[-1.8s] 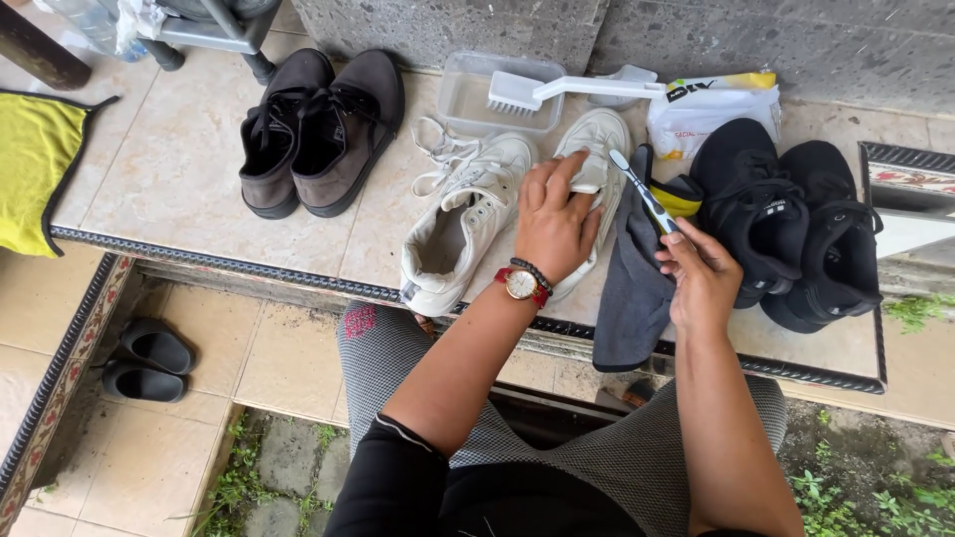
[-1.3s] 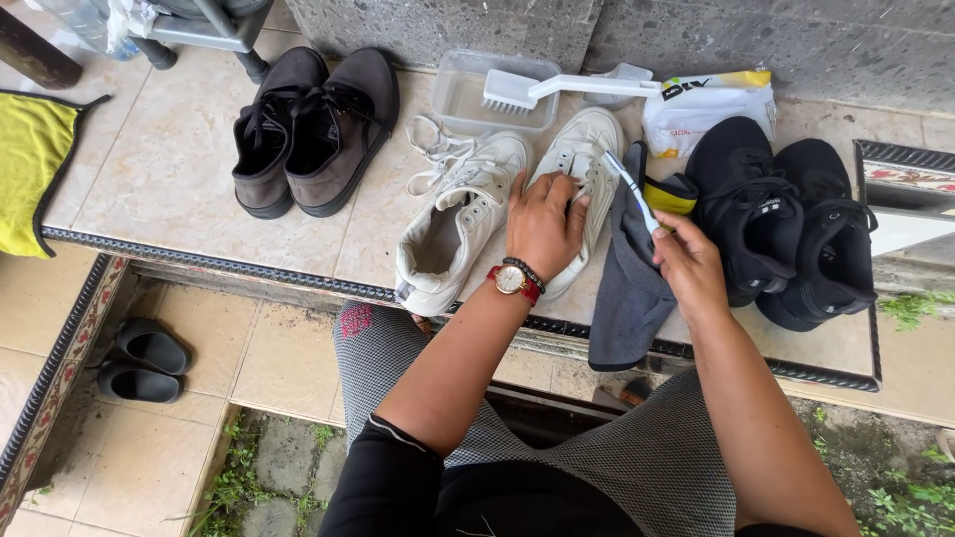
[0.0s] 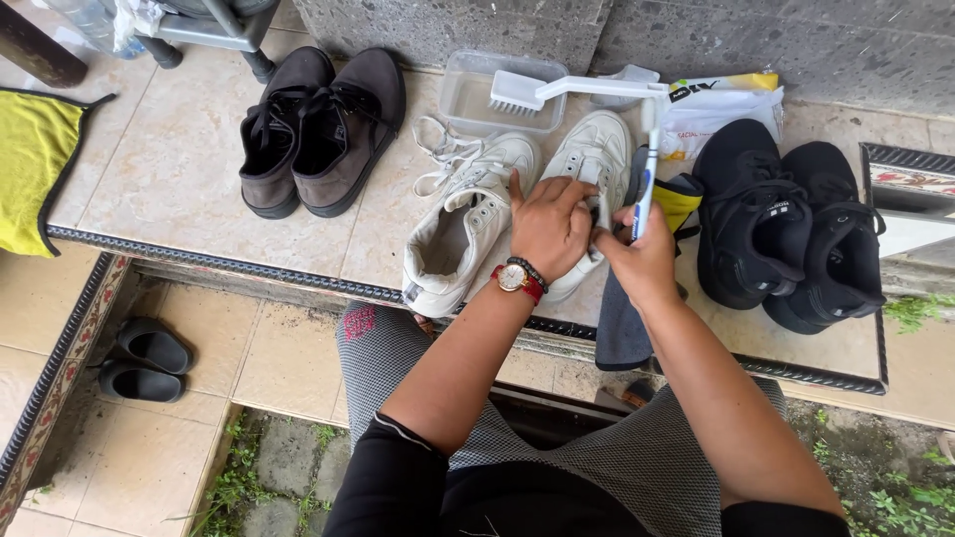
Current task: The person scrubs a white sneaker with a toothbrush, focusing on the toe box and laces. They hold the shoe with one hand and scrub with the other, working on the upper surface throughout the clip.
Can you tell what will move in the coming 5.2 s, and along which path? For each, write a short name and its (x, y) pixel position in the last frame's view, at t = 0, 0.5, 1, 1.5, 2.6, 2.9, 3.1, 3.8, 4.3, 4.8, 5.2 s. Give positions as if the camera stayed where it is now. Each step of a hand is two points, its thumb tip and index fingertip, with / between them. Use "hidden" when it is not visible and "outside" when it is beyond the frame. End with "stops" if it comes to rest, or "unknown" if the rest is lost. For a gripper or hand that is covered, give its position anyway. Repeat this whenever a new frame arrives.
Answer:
blue and white toothbrush: (648, 182) (655, 184) (624, 202) (621, 192) (625, 211) (621, 196) (623, 190) (626, 185) (629, 181) (636, 189) (639, 205)
left hand: (582, 202)/(592, 194) (596, 198)/(586, 200) (581, 209)/(570, 185) stops
right hand: (600, 231)/(623, 223) (612, 223)/(625, 225) (639, 242)/(637, 211) (628, 236)/(631, 197) (637, 258)/(637, 215) (641, 237)/(630, 200) (642, 225)/(633, 191) (655, 220)/(638, 186) (662, 218)/(642, 183) (659, 224)/(647, 188) (654, 249)/(652, 217)

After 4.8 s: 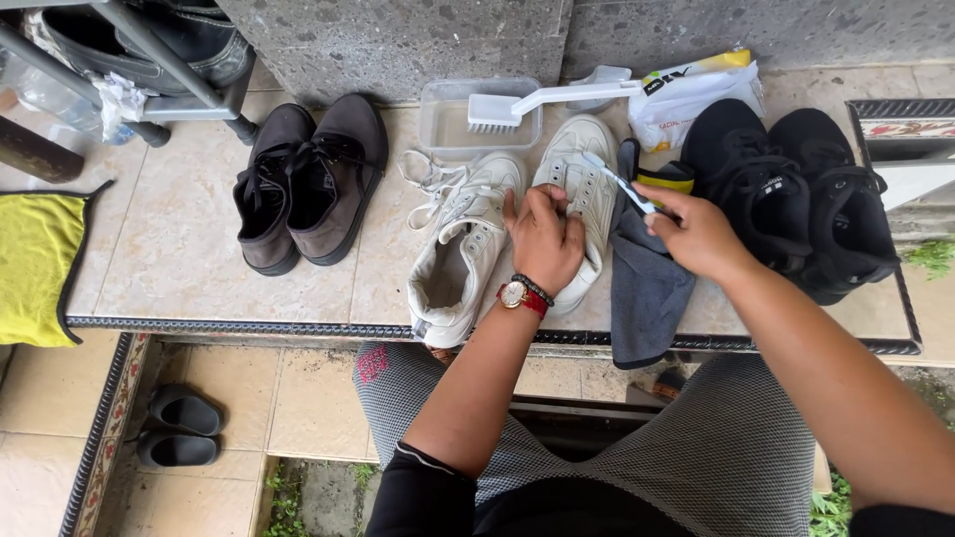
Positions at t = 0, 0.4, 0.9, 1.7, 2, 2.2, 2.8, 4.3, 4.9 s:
blue and white toothbrush: (625, 188) (631, 204) (613, 206) (608, 217) (604, 205) (608, 219) (599, 209) (610, 253) (605, 243)
right hand: (654, 219)/(636, 185) (653, 245)/(645, 213) (631, 250)/(625, 209) (625, 262)/(623, 222) (622, 248)/(620, 210) (623, 266)/(623, 225) (612, 254)/(612, 216) (634, 307)/(628, 263) (626, 293)/(621, 251)

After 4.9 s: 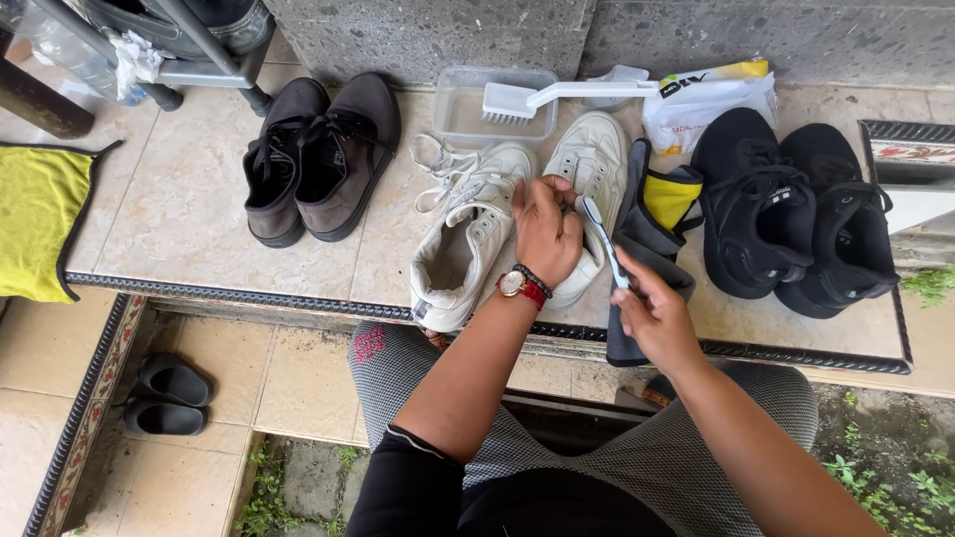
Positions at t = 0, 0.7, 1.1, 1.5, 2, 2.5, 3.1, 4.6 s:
blue and white toothbrush: (606, 243) (611, 252) (609, 249) (605, 231) (608, 240) (613, 255) (619, 275) (619, 265)
left hand: (569, 217)/(564, 189) (567, 218)/(564, 191) (567, 219)/(564, 190) (566, 218)/(563, 190) (573, 211)/(563, 191) (583, 202)/(565, 189) stops
right hand: (623, 294)/(622, 251) (632, 303)/(625, 257) (631, 297)/(626, 253) (623, 278)/(619, 237) (624, 291)/(622, 246) (625, 307)/(624, 262) (627, 329)/(630, 285) (625, 322)/(632, 276)

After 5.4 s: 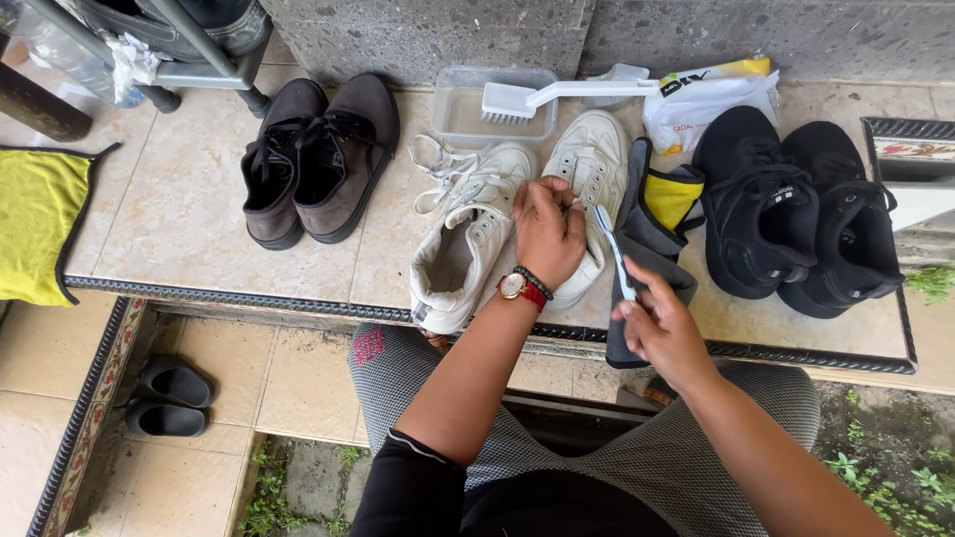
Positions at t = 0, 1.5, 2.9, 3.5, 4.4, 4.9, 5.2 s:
blue and white toothbrush: (615, 252) (615, 226) (616, 220) (605, 203) (613, 198) (617, 204) (612, 186)
right hand: (629, 307)/(627, 260) (637, 265)/(628, 233) (638, 260)/(629, 223) (624, 244)/(615, 208) (631, 240)/(625, 203) (632, 248)/(629, 209) (624, 225)/(620, 188)

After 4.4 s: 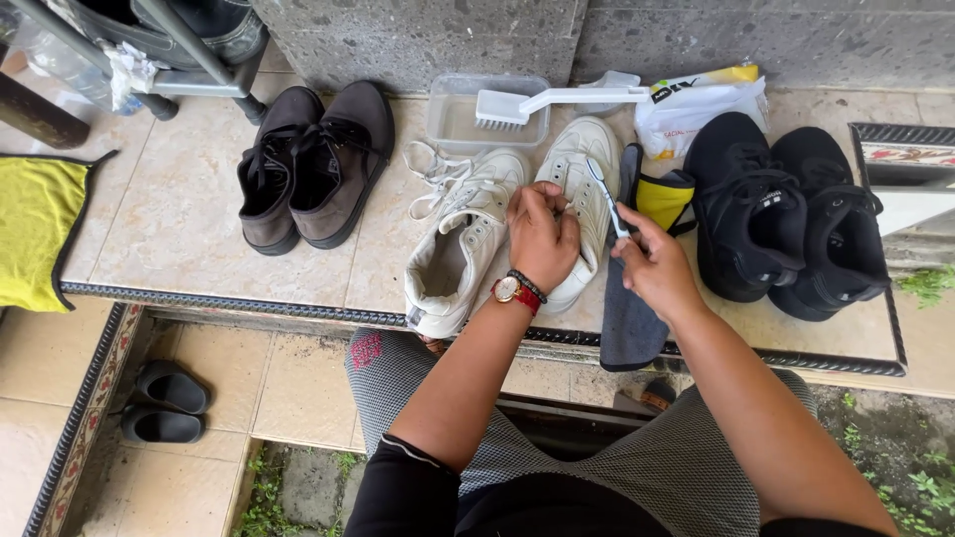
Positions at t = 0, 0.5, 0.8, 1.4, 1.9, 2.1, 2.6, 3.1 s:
blue and white toothbrush: (609, 201) (613, 207) (607, 190) (612, 204) (622, 183) (599, 173) (604, 170) (629, 171)
right hand: (627, 243)/(620, 206) (627, 252)/(624, 212) (620, 228)/(615, 192) (630, 246)/(624, 210) (658, 210)/(635, 184) (635, 197)/(610, 172) (642, 187)/(616, 168) (671, 192)/(646, 170)

